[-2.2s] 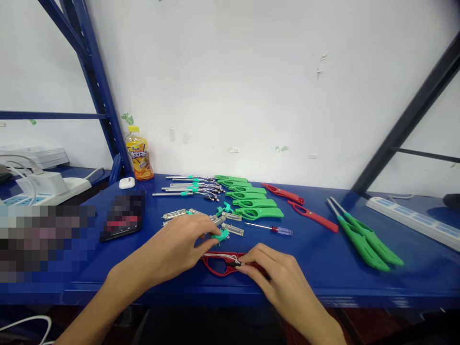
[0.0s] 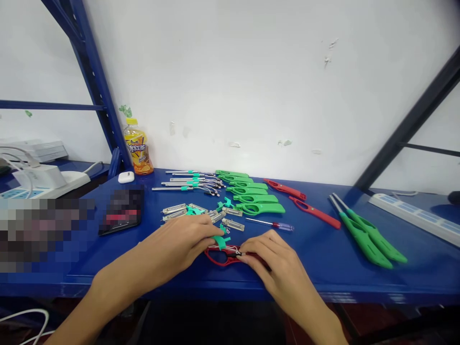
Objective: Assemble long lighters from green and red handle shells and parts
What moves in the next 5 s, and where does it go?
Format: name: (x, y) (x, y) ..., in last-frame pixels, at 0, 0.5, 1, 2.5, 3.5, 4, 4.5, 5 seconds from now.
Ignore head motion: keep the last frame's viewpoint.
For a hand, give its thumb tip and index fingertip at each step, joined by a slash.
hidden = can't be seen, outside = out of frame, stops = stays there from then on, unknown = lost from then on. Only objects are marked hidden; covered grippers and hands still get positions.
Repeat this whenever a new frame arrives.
teal plastic trigger: (221, 241) (222, 254) (226, 254) stops
left hand: (213, 239)/(223, 243) (210, 249)/(213, 259) (214, 248)/(211, 259) (206, 242)/(214, 253) (206, 240)/(216, 251) (203, 239)/(216, 251) (212, 243)/(215, 253) (222, 254)/(219, 255)

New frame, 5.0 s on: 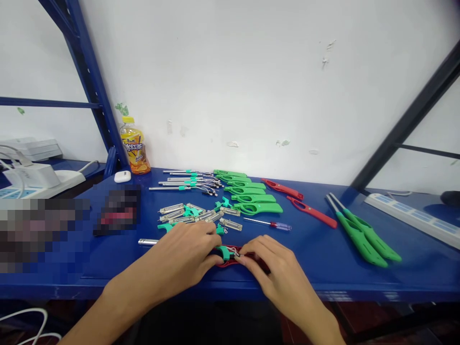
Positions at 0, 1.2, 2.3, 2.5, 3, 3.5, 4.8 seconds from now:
left hand: (219, 254)/(216, 255) (221, 257)/(226, 257) (221, 253)/(224, 256) (220, 254)/(223, 257) (220, 254)/(225, 259) (215, 251)/(228, 254) (199, 238)/(207, 252)

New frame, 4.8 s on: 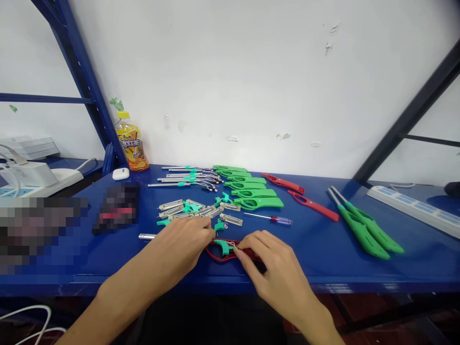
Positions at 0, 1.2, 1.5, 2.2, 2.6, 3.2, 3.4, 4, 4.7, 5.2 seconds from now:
left hand: (198, 234)/(207, 248) (205, 236)/(209, 240) (205, 235)/(208, 241) (205, 233)/(207, 238) (204, 230)/(214, 224) (215, 243)/(219, 246) (217, 249)/(222, 250) (222, 251)/(223, 252) (210, 238)/(217, 246) (206, 237)/(215, 246)
right hand: (239, 249)/(238, 258) (238, 249)/(239, 258) (237, 249)/(239, 257) (238, 249)/(239, 259) (238, 249)/(239, 258) (239, 252)/(238, 259) (238, 252)/(237, 260) (240, 254)/(242, 264) (243, 248)/(237, 248) (244, 247)/(238, 248)

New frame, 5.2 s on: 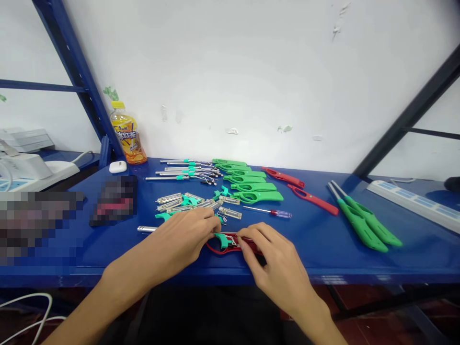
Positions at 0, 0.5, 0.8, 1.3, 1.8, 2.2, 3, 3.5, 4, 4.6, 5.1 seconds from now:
clear lighter gas tank: (231, 213) (231, 213) (231, 213) (226, 212) (228, 201) (216, 192) (213, 197) (216, 194) (215, 196) (210, 200) (214, 200)
small white valve ring: hidden hidden hidden hidden hidden hidden (199, 195) (190, 198) (202, 194) (205, 202) hidden
left hand: (205, 230)/(214, 239) (196, 225)/(213, 234) (186, 207)/(196, 211) (183, 217)/(187, 223) (188, 204)/(189, 213) (197, 196)/(206, 199) (201, 188)/(200, 189) (200, 184)/(197, 188) (204, 189)/(201, 195) (213, 198)/(201, 200) (217, 200)/(203, 209)
right hand: (243, 240)/(236, 241) (242, 227)/(234, 232) (233, 204)/(230, 207) (229, 212)/(230, 210) (230, 202)/(231, 204) (217, 196)/(215, 191) (213, 200)/(210, 197) (216, 197)/(212, 192) (214, 198)/(209, 195) (219, 199)/(218, 210) (230, 197)/(222, 211)

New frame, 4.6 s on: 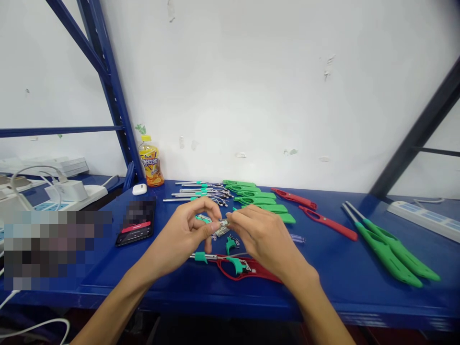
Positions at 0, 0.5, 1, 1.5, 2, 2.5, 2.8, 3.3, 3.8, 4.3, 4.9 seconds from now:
clear lighter gas tank: (226, 223) (230, 223) (231, 225) (231, 224) (261, 242) (260, 245) (259, 244) (260, 241) (260, 241) (258, 241) (258, 246)
left hand: (229, 222)/(218, 223) (232, 223)/(220, 231) (232, 227)/(218, 239) (229, 221)/(220, 223) (245, 253)/(245, 257) (242, 250)/(241, 256) (239, 242)/(247, 243) (242, 242)/(244, 250) (241, 242)/(245, 249) (240, 241)/(244, 251) (242, 244)/(245, 255)
right hand: (233, 222)/(233, 233) (244, 219)/(237, 234) (246, 222)/(236, 235) (244, 221)/(239, 229) (262, 242)/(262, 250) (262, 247)/(261, 253) (258, 246)/(258, 250) (257, 243)/(256, 246) (256, 242)/(255, 246) (258, 245)/(255, 249) (257, 247)/(254, 250)

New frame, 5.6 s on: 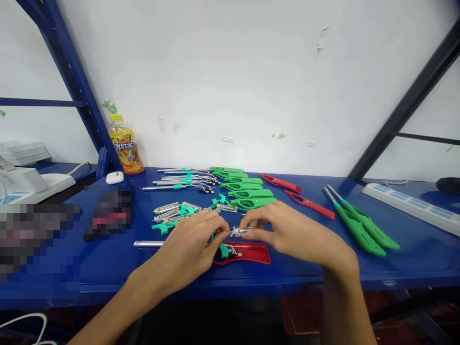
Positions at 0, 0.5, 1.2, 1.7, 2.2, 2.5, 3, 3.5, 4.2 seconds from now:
clear lighter gas tank: (242, 231) (240, 235) (239, 237) (245, 239) (244, 240) (246, 242) (242, 247) stops
left hand: (226, 230)/(226, 239) (221, 232)/(226, 243) (220, 233)/(224, 246) (215, 236)/(221, 239) (210, 239)/(216, 247) (208, 238)/(212, 249) (223, 256)/(219, 254) (224, 261)/(222, 255) (222, 257)/(222, 252)
right hand: (242, 233)/(241, 238) (241, 236)/(242, 245) (239, 239)/(242, 249) (243, 241)/(243, 243) (246, 241)/(248, 247) (245, 243)/(248, 247) (248, 251)/(247, 256) (250, 248)/(241, 255) (250, 243)/(246, 257)

